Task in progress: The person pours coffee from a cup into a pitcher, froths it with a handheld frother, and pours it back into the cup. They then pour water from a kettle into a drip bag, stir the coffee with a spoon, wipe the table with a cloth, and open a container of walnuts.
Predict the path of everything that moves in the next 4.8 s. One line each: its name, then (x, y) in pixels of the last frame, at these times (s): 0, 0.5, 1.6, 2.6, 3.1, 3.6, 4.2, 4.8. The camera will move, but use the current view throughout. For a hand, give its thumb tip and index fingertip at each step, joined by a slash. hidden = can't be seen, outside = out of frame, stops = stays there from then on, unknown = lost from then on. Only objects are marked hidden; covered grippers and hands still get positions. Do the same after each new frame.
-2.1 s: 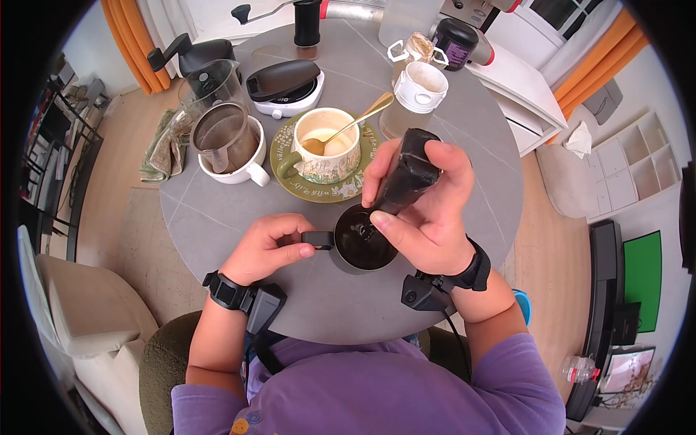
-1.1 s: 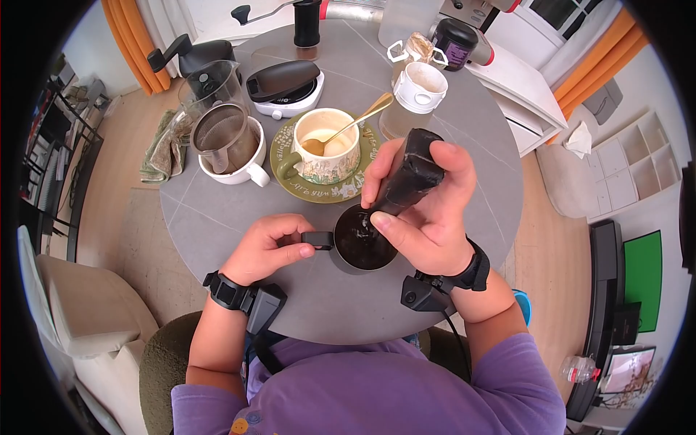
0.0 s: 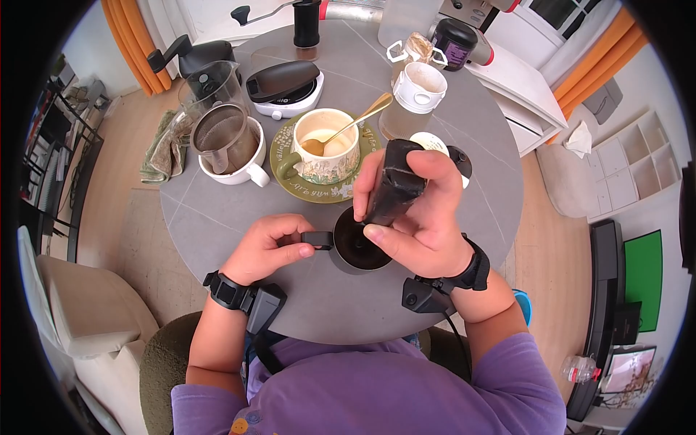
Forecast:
right hand: (366, 233)/(409, 152) (367, 223)/(405, 147) (373, 230)/(390, 139) (370, 215)/(407, 139) (363, 229)/(396, 142) (367, 228)/(412, 138) (367, 228)/(414, 139) unknown

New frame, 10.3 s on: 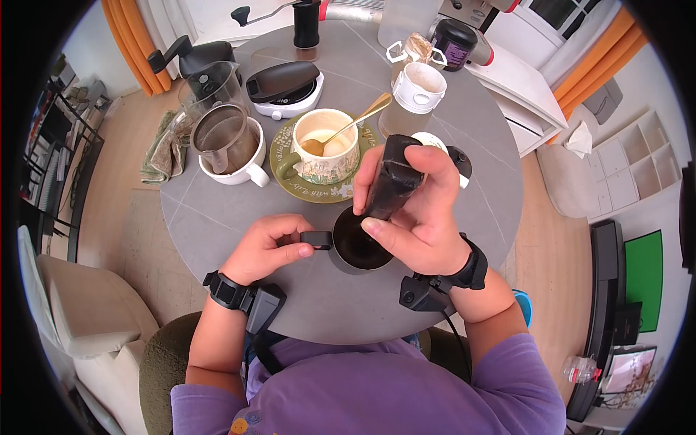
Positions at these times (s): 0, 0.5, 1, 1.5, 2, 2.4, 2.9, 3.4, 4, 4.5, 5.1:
black handheld milk frother: (394, 178) (407, 174) (398, 186) (400, 175) (416, 163) (411, 164) (466, 179) (487, 215) (514, 229) (499, 231) (548, 159)
right hand: (364, 226)/(406, 145) (370, 222)/(430, 140) (365, 238)/(418, 154) (368, 224)/(413, 143) (376, 221)/(443, 113) (377, 225)/(423, 111) (429, 232)/(530, 131) (459, 254)/(563, 161) (497, 259)/(570, 174) (495, 250)/(515, 204) (554, 162)/(558, 156)

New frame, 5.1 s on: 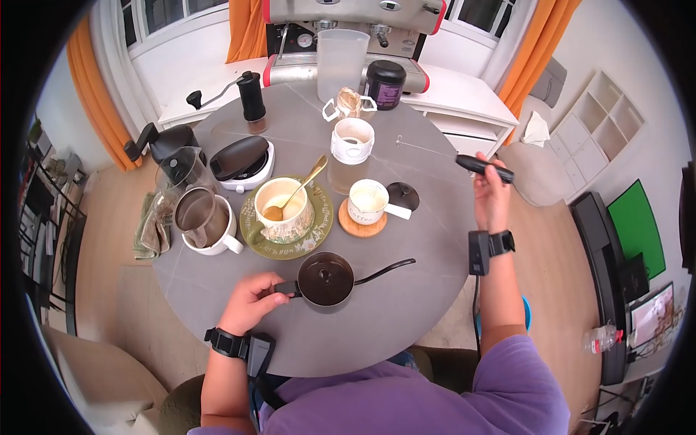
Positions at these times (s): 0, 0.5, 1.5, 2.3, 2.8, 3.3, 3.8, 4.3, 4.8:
black handheld milk frother: (482, 167) (436, 166) hidden (418, 180) stops
black gooseneck kettle: (325, 282) (325, 282) (325, 282) (325, 282) (325, 282) (325, 282) (324, 281) (333, 288) (364, 294)
round black kettle lid: (402, 197) (402, 197) (394, 193) (417, 202) (309, 260) (299, 274) (303, 276) (323, 285) (367, 294)
left hand: (285, 296)/(286, 296) (283, 295)/(286, 293) (288, 299)/(284, 298) (288, 300)/(283, 299) (288, 301)/(284, 298) (289, 299)/(286, 297) (309, 295)/(282, 304) (313, 305)/(304, 319) (378, 349)/(386, 341)
right hand: (490, 168)/(494, 161) (437, 173)/(445, 166) (403, 192)/(396, 178) (440, 201)/(439, 188) (341, 268)/(336, 252) (329, 283)/(314, 274) (321, 287)/(315, 281) (339, 287)/(329, 268) (385, 330)/(389, 321)

